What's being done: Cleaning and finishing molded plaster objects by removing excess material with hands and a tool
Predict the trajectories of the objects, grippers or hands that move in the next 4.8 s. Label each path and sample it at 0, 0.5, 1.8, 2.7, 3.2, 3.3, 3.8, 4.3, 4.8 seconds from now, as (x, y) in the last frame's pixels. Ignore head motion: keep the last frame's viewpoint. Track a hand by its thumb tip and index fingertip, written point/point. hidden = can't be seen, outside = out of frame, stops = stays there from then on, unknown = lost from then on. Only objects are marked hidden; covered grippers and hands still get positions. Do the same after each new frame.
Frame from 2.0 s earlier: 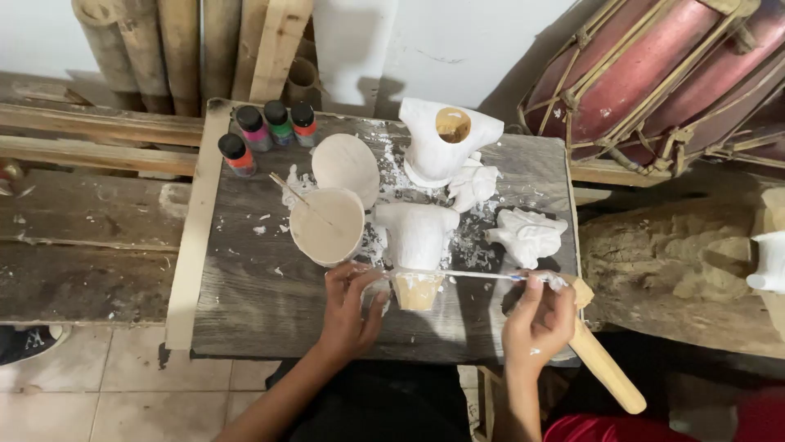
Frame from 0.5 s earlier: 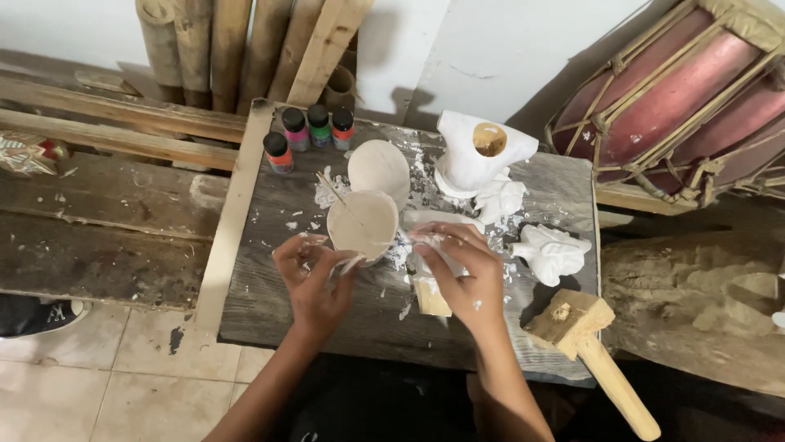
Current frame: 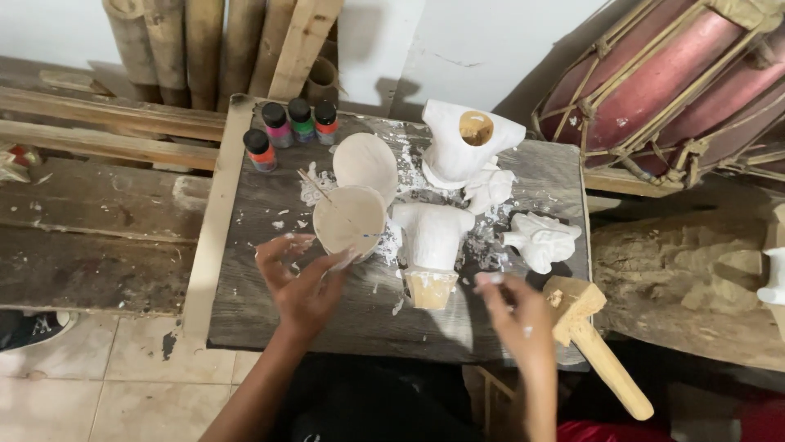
white-coated wooden puppet torso: (430, 246) (434, 244) (484, 244) (471, 244) (508, 233) (516, 236) (483, 244) (513, 262) (549, 302)
left hand: (343, 255)/(344, 254) (366, 261)/(354, 264) (373, 265)/(386, 229) (379, 295)/(403, 236) (463, 337)/(413, 243) (477, 340)/(413, 241) (486, 302)/(435, 237) (478, 293)/(400, 220) (473, 322)/(441, 208)
right hand: (483, 285)/(477, 286) (421, 293)/(430, 291) (439, 290)/(460, 273) (454, 315)/(461, 303) (458, 290)/(470, 290) (459, 287)/(478, 289) (476, 292)/(492, 280) (472, 298)/(487, 298) (525, 313)/(540, 287)

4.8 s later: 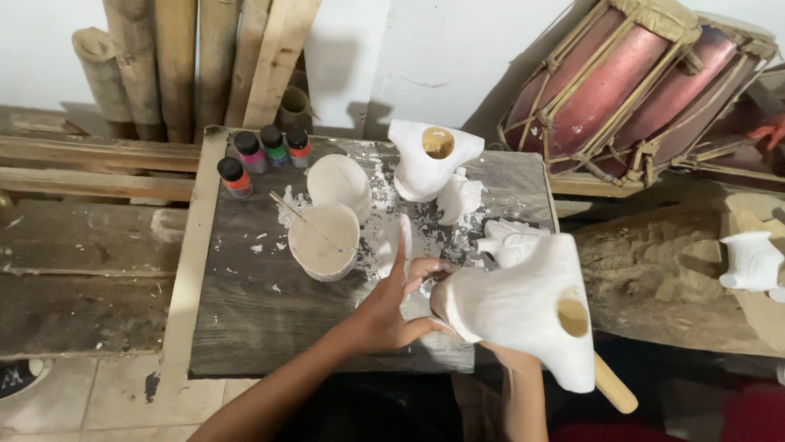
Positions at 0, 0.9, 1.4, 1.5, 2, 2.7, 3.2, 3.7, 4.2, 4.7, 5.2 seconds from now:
white-coated wooden puppet torso: (521, 307) (519, 316) (491, 274) (478, 268) (442, 235) (436, 231) (431, 235) (448, 237) (446, 240) (439, 240) (430, 236)
left hand: (447, 332)/(408, 224) (444, 323)/(448, 262) (424, 291)/(383, 236) (405, 299)/(376, 255) (385, 285)/(391, 253) (389, 280)/(390, 248) (387, 280)/(391, 250) (394, 281)/(398, 250) (392, 273)/(401, 242) (389, 278)/(395, 248) (385, 274)/(391, 244)
right hand: (503, 320)/(515, 294) (452, 336)/(465, 313) (421, 294)/(459, 272) (419, 287)/(462, 264) (399, 270)/(443, 259) (399, 266)/(445, 260) (399, 265)/(443, 261) (413, 268)/(457, 250) (411, 266)/(447, 256) (411, 270)/(447, 261) (406, 268)/(441, 253)

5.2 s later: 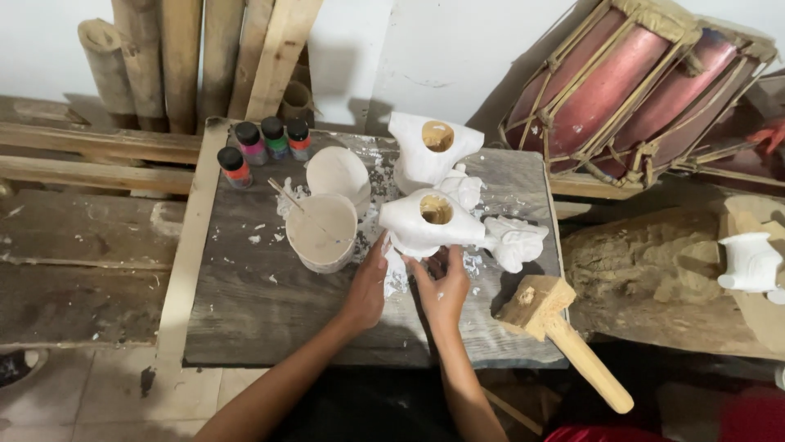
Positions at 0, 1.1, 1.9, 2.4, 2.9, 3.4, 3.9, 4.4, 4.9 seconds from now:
thin paint-covered blue brush: (335, 239) (335, 239) (338, 242) (332, 237) (324, 241) (315, 246) (412, 248) (491, 274) (497, 284)
left hand: (383, 262)/(391, 233) (395, 323)/(402, 300) (321, 225)/(320, 232) (309, 213)/(288, 192) (305, 214)/(281, 186) (285, 215)/(268, 191) (272, 222)/(263, 199) (272, 222)/(264, 202) (278, 228)/(271, 207)
right hand: (404, 257)/(440, 243) (474, 284)/(469, 285) (347, 257)/(354, 244) (332, 240)/(343, 236) (311, 251)/(314, 244) (318, 251)/(314, 249) (459, 261)/(450, 257) (540, 299)/(535, 293) (542, 308)/(534, 304)

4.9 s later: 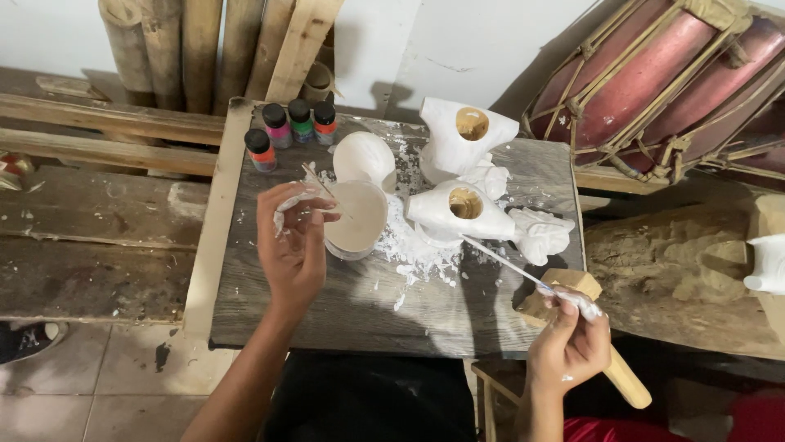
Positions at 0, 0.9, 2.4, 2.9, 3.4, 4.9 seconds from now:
thin paint-covered blue brush: (525, 275) (512, 269) (507, 272) (488, 273) (497, 272) (517, 270)
left hand: (314, 212)/(309, 190) (325, 219)/(327, 202) (330, 219)/(336, 205) (328, 218)/(336, 207) (337, 217)/(341, 207) (346, 219)/(356, 213)
right hand: (573, 301)/(564, 297) (548, 285)/(537, 283) (539, 290)/(531, 287) (510, 280)/(503, 286) (519, 282)/(514, 287) (560, 285)/(552, 292)

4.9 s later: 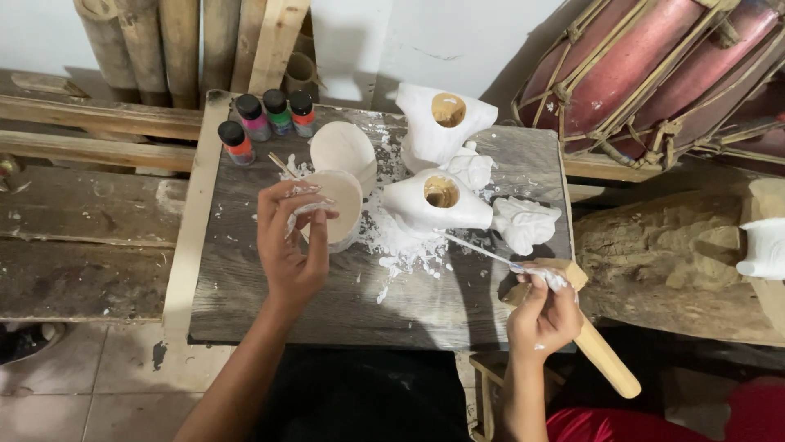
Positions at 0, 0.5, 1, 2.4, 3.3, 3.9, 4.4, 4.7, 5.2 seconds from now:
thin paint-covered blue brush: (498, 258) (496, 261) (493, 259) (323, 222) (355, 216) (452, 211) (499, 245) (496, 250) (495, 253)
left hand: (317, 208)/(326, 201) (315, 206)/(324, 198) (312, 204)/(321, 199) (265, 220)/(285, 184) (247, 215)/(271, 185) (240, 211)/(262, 187) (246, 208)/(265, 184) (246, 207)/(271, 185) (253, 207)/(278, 186)
right hand: (542, 272)/(534, 280) (535, 276)/(530, 284) (529, 274)/(520, 282) (323, 225)/(330, 225) (381, 218)/(374, 226) (505, 214)/(498, 206) (543, 257)/(538, 267) (535, 262)/(535, 261) (529, 269)/(533, 271)

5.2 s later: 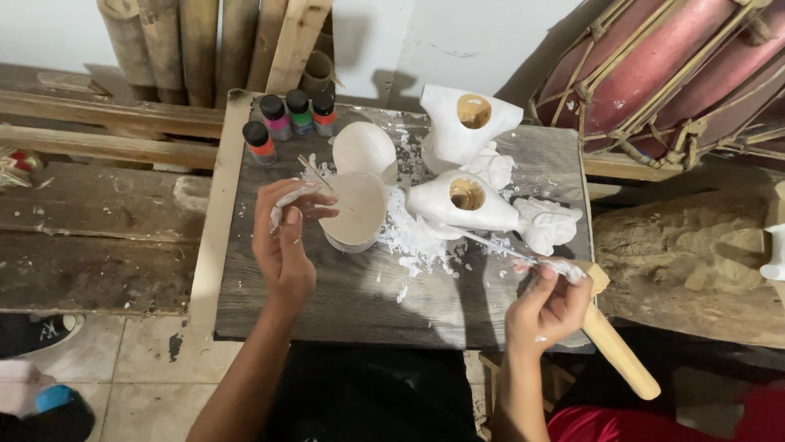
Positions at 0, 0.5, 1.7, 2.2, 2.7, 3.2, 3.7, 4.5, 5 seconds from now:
thin paint-covered blue brush: (518, 254) (521, 255) (531, 254) (533, 254) (545, 257) (549, 258) (526, 256) (505, 261) (513, 263)
left hand: (286, 209)/(309, 188) (293, 206)/(314, 187) (305, 208)/(324, 189) (323, 209)/(345, 190) (323, 212)/(346, 193) (327, 212)/(349, 194) (330, 211)/(350, 193) (330, 208)/(349, 190) (337, 206)/(354, 190)
right hand: (553, 271)/(556, 273) (560, 272)/(560, 272) (584, 274)/(584, 274) (582, 274)/(580, 271) (594, 279)/(591, 277) (601, 280)/(601, 277) (569, 276)/(567, 274) (532, 274)/(527, 273) (546, 282)/(543, 281)

